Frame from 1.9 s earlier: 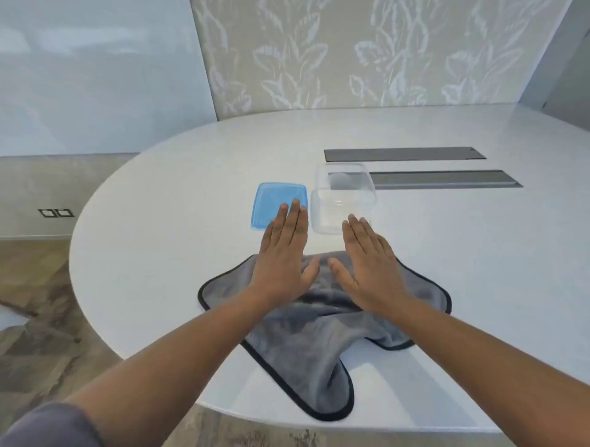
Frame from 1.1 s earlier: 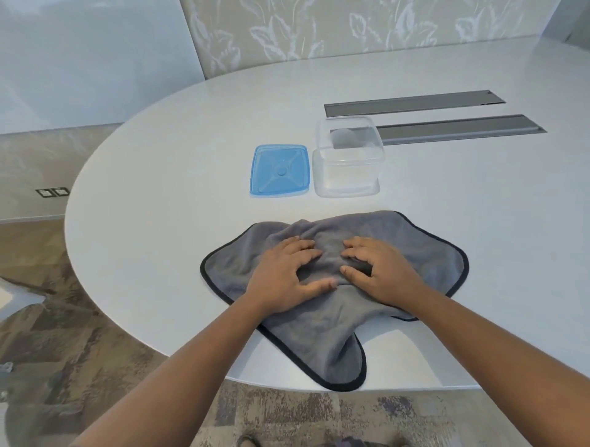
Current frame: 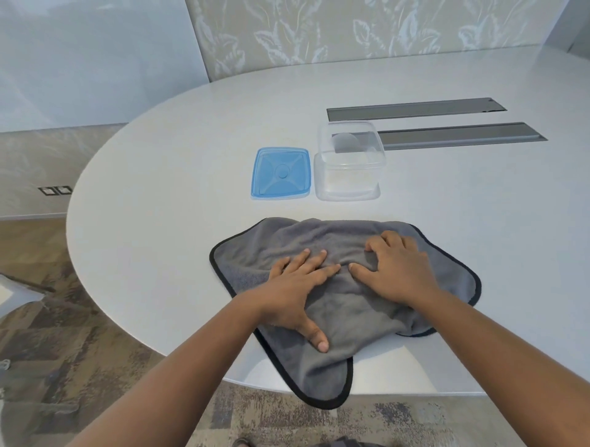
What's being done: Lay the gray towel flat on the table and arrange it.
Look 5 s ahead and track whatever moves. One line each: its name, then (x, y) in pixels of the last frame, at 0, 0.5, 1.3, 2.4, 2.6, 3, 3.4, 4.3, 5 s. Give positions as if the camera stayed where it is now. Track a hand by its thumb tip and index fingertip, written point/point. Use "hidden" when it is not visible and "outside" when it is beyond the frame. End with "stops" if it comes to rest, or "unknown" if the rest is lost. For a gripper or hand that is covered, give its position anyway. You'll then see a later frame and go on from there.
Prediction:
left hand: (327, 347)/(339, 263) (321, 268)/(289, 276) (322, 263)/(310, 224) (323, 263)/(314, 238) (323, 264)/(315, 242) (323, 264)/(315, 244) (323, 262)/(316, 244) (322, 268)/(322, 231) (310, 277)/(306, 243)
right hand: (352, 266)/(369, 254) (384, 226)/(384, 236) (332, 262)/(333, 264) (346, 243)/(358, 254) (360, 246)/(378, 238) (365, 233)/(374, 233) (391, 209)/(401, 185) (384, 246)/(406, 216) (358, 252)/(374, 226)

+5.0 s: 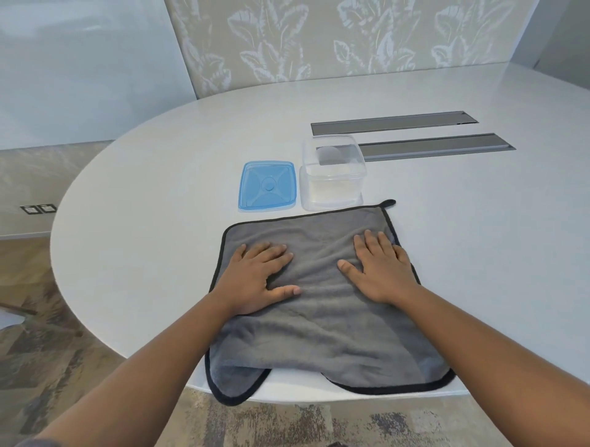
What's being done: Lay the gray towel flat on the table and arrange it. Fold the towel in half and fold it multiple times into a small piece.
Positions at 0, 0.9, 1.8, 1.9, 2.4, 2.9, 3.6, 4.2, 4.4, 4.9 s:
gray and orange towel with black trim: (321, 297) (325, 297) (322, 299) (322, 300) (322, 298) (323, 297) (320, 296) (322, 282) stops
left hand: (297, 286)/(292, 253) (303, 292)/(301, 240) (296, 347)/(272, 324) (283, 363)/(263, 342) (241, 349)/(259, 331) (267, 333)/(256, 326) (248, 366)/(264, 363) (281, 305)/(279, 300) (288, 300)/(277, 301) (243, 317)/(246, 308)
right hand: (342, 260)/(358, 234) (346, 264)/(365, 235) (309, 274)/(313, 246) (309, 274)/(313, 247) (309, 273)/(314, 246) (309, 274)/(314, 246) (309, 274)/(314, 247) (299, 314)/(319, 310) (340, 346)/(337, 327) (399, 296)/(399, 295)

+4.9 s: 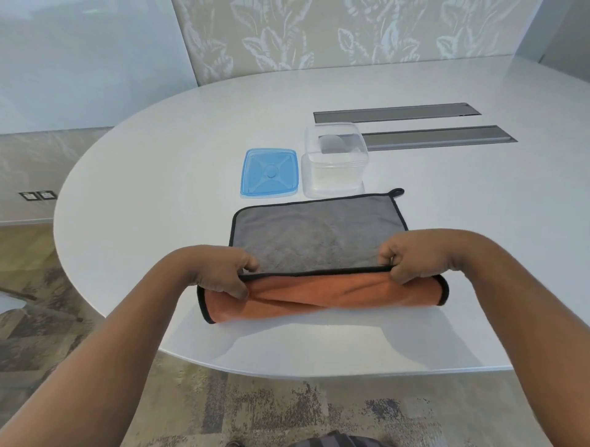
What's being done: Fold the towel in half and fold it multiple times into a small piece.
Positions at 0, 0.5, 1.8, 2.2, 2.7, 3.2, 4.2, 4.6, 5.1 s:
gray and orange towel with black trim: (323, 261) (325, 254) (320, 252) (319, 246) stops
left hand: (246, 297)/(248, 289) (246, 244)/(240, 246) (222, 225)/(225, 228) (226, 220)/(228, 222) (232, 215)/(228, 215) (291, 239)/(276, 214) (322, 251)/(311, 218) (282, 237)/(271, 220) (241, 235)/(231, 230)
right hand: (398, 279)/(398, 278) (392, 237)/(395, 223) (408, 237)/(389, 222) (400, 222)/(383, 211) (394, 212)/(383, 203) (346, 231)/(354, 216) (336, 227)/(355, 207) (363, 223)/(377, 220) (353, 220)/(351, 210)

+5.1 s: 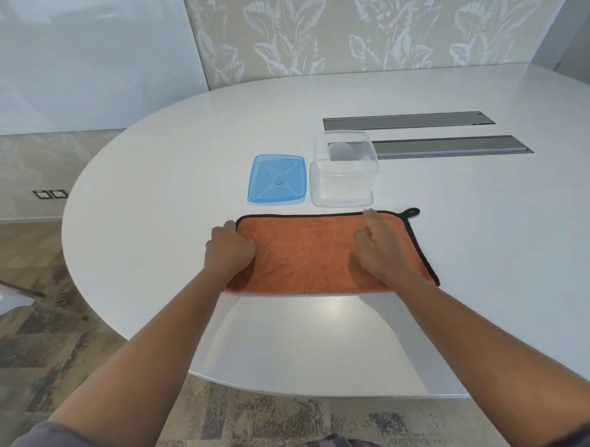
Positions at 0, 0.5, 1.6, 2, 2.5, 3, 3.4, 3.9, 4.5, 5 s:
gray and orange towel with black trim: (327, 253) (326, 254) (313, 250) (324, 254) (357, 246) (360, 253) stops
left hand: (247, 244)/(237, 238) (254, 241)/(236, 249) (248, 225)/(242, 215) (314, 213)/(313, 196) (354, 222)/(351, 194) (325, 280)/(349, 245) (321, 283)/(353, 252) (322, 287)/(357, 255) (349, 270)/(351, 256) (361, 267)/(351, 235)
right hand: (362, 231)/(359, 221) (312, 225)/(323, 202) (300, 224)/(307, 207) (331, 211)/(323, 218) (366, 227)/(357, 217) (396, 235)/(385, 222) (398, 240)/(394, 215) (393, 257)/(389, 225) (362, 247)/(369, 231) (375, 237)/(371, 227)

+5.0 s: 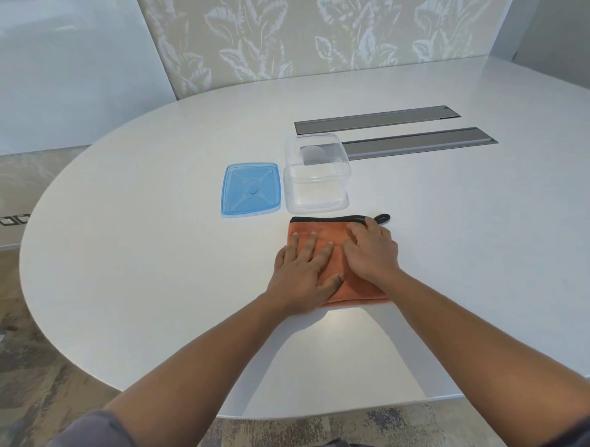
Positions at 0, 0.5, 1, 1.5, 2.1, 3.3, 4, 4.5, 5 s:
gray and orange towel with black trim: (339, 261) (341, 262) (342, 261) (343, 260) (338, 262) (338, 261) (324, 261) (318, 263) (306, 259)
left hand: (339, 273)/(329, 241) (340, 274)/(328, 240) (342, 270)/(331, 241) (344, 256)/(323, 223) (321, 249)/(323, 226) (304, 250)/(302, 240) (303, 251)/(285, 237) (291, 248)/(275, 237) (285, 236)/(272, 218)
right hand: (351, 241)/(348, 230) (363, 225)/(363, 219) (369, 220)/(369, 213) (375, 222)/(371, 223) (331, 247)/(343, 226) (331, 248)/(344, 226) (311, 245)/(317, 220) (290, 241)/(303, 214) (311, 235)/(307, 226)

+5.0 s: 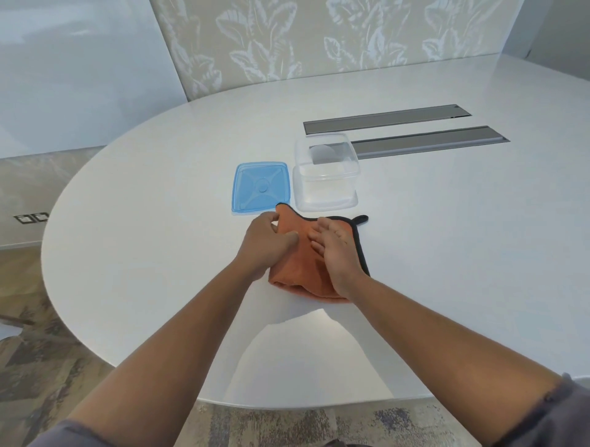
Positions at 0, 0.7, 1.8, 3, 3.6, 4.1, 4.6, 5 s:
gray and orange towel with black trim: (315, 255) (338, 253) (346, 257) (342, 257) (339, 258) (341, 258) (341, 257) (336, 243)
left hand: (295, 233)/(282, 215) (331, 239)/(320, 205) (360, 243)/(350, 214) (373, 266)/(351, 219) (352, 248)/(351, 215) (333, 224)/(330, 209) (325, 221)/(316, 225) (331, 209)/(334, 212)
right hand: (320, 232)/(316, 223) (332, 231)/(320, 227) (362, 238)/(351, 229) (358, 237)/(354, 233) (344, 242)/(354, 222) (336, 250)/(353, 231) (352, 245)/(352, 254) (343, 225)/(354, 222)

